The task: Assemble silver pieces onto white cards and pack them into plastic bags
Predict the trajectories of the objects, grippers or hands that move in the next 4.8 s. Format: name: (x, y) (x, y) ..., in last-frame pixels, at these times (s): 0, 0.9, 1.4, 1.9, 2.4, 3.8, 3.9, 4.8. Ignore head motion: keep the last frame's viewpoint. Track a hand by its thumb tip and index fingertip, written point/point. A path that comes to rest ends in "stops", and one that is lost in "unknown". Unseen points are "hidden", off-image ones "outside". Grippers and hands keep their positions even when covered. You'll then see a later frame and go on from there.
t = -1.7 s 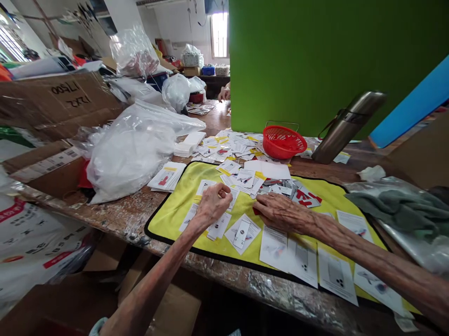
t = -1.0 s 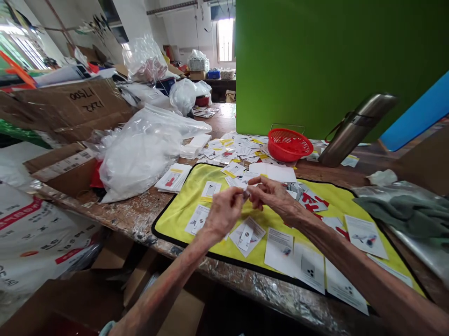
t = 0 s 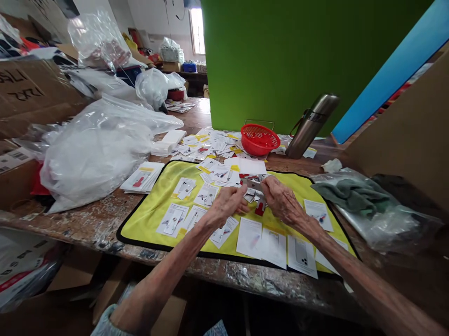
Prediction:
silver metal plate: (254, 181) (250, 236) stops
silver metal plate: hidden hidden (259, 196) (269, 234) stops
silver metal plate: hidden hidden hidden hidden (270, 204) (273, 200) (272, 201) (301, 258)
left hand: (248, 188)/(247, 197) (242, 205)/(242, 202) (237, 190)/(238, 192) (236, 186)/(239, 187) (259, 196)/(263, 198) (279, 194)/(269, 195) (277, 197)/(268, 197) (289, 203)/(281, 208)
right hand: (263, 185)/(262, 192) (256, 198)/(253, 200) (265, 200)/(270, 203) (269, 248)/(275, 256) (282, 209)/(280, 215) (277, 206)/(268, 206) (279, 209)/(269, 209) (326, 215)/(320, 220)

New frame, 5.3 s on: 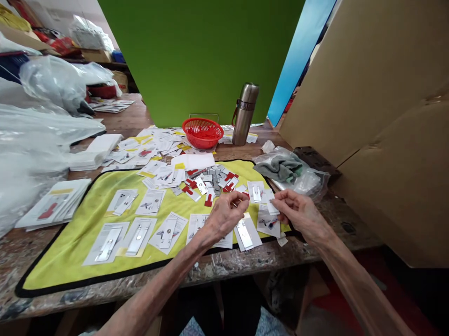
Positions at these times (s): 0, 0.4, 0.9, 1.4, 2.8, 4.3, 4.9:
silver metal plate: (271, 202) (269, 221) (262, 222) (254, 223) stops
left hand: (248, 202)/(250, 203) (228, 199)/(225, 193) (216, 196)/(216, 187) (173, 170)/(167, 168) (218, 190)/(219, 185) (157, 171)/(162, 175) (141, 159)/(134, 168)
right hand: (267, 200)/(273, 203) (270, 216)/(271, 220) (237, 202)/(236, 197) (236, 194)/(234, 195) (232, 201)/(235, 204) (212, 182)/(209, 186) (212, 177)/(219, 182)

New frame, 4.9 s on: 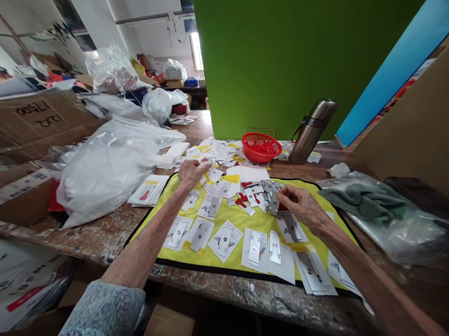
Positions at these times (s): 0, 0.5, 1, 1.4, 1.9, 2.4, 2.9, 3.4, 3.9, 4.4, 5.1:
white printed card: (214, 174) (232, 188) (254, 225) stops
silver metal plate: (274, 203) (274, 198) (264, 216) (256, 222) stops
white printed card: hidden hidden hidden hidden (219, 184) (217, 180) (236, 209) (236, 216) stops
silver metal plate: hidden hidden hidden hidden (254, 192) (257, 193) (254, 195) (238, 214) stops
white printed card: hidden hidden hidden hidden hidden hidden hidden hidden (219, 187) (231, 182) (265, 188)
silver metal plate: hidden hidden hidden hidden hidden hidden hidden hidden (250, 187) (250, 183) (266, 191)
left hand: (208, 167)/(202, 174) (228, 179)/(230, 182) (241, 204)/(246, 202) (230, 187)/(220, 181) (222, 188)/(217, 183) (213, 175)/(212, 176) (230, 196)/(228, 195) (225, 188)/(221, 186) (214, 182)/(212, 182) (227, 179)/(225, 181) (260, 188)/(261, 192)
right hand: (273, 196)/(279, 201) (275, 193)/(282, 200) (267, 203)/(273, 214) (253, 197)/(256, 196) (253, 195)/(252, 192) (256, 190)/(262, 192) (255, 191)/(260, 188) (248, 194)/(247, 195) (254, 193)/(253, 189) (262, 183)/(258, 186) (267, 196)/(266, 198)

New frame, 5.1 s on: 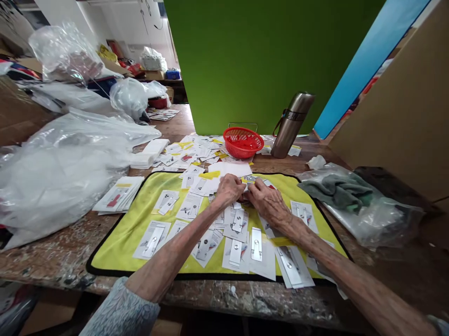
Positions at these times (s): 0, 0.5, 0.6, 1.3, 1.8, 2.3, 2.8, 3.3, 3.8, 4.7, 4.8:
white printed card: hidden hidden hidden (207, 187) (201, 177) (218, 174) (254, 174) (275, 193) stops
silver metal plate: hidden (269, 184) (270, 183) (275, 183) (281, 182) (289, 182) (302, 181) (301, 187) (278, 191) stops
left hand: (242, 185)/(243, 188) (216, 185)/(209, 178) (216, 184)/(210, 178) (213, 188)/(210, 182) (200, 166)/(198, 171) (223, 160)/(220, 167) (253, 167)/(253, 167) (253, 193)/(261, 190) (271, 201)/(275, 201) (237, 139)/(240, 140) (243, 141)/(245, 141)
right hand: (249, 192)/(248, 194) (267, 185)/(266, 187) (267, 185)/(268, 187) (275, 179)/(278, 184) (281, 178)/(284, 182) (288, 178)/(293, 183) (300, 177)/(304, 181) (300, 182)/(303, 184) (281, 188)/(279, 189) (264, 157)/(254, 150) (256, 158)/(245, 151)

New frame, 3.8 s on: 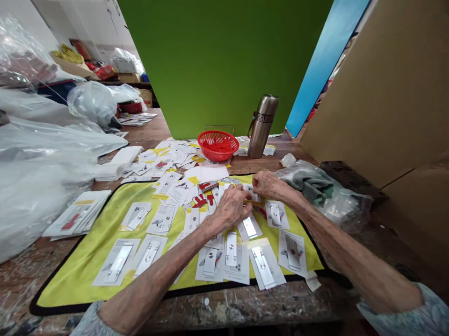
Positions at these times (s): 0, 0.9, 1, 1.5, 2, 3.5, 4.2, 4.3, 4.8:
red T-shaped tab: hidden hidden hidden hidden hidden (230, 221) (246, 221) stops
left hand: (246, 203)/(250, 202) (210, 144)/(214, 144) (218, 145)/(220, 145) unknown
right hand: (257, 188)/(254, 190) (238, 160)/(228, 154) (231, 161)/(221, 154) (233, 158)/(229, 159) (250, 159)/(246, 163) (225, 222)/(232, 235) (246, 221)/(246, 225) (249, 222)/(247, 228) (228, 223)/(233, 233)

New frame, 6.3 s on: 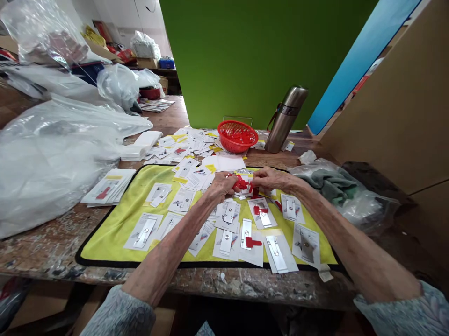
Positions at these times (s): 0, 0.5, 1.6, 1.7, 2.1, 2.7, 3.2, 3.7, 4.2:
bunch of red tabs: (239, 184) (235, 179) (238, 202) (245, 206) (249, 214) (251, 222) (236, 221) (224, 222) (214, 224)
red T-shaped tab: (255, 190) (266, 190) stops
red T-shaped tab: hidden hidden hidden hidden (262, 213) (307, 248) (306, 249) (304, 251) (303, 253)
red T-shaped tab: hidden hidden hidden hidden hidden hidden (275, 231) (277, 258) (277, 258)
left hand: (241, 179)/(240, 179) (239, 175)/(234, 175) (249, 194)/(238, 196) (255, 200)/(244, 202) (265, 208)/(252, 212) (258, 215)/(249, 217) (249, 216)/(242, 218) (235, 218)/(229, 222) (226, 221)/(223, 229)
right hand: (250, 184)/(261, 186) (270, 185)/(269, 187) (291, 206)/(296, 212) (291, 204)/(291, 209) (260, 207)/(262, 215) (315, 239)/(319, 249) (276, 227)/(286, 240) (271, 234)/(268, 238) (225, 208)/(233, 217)

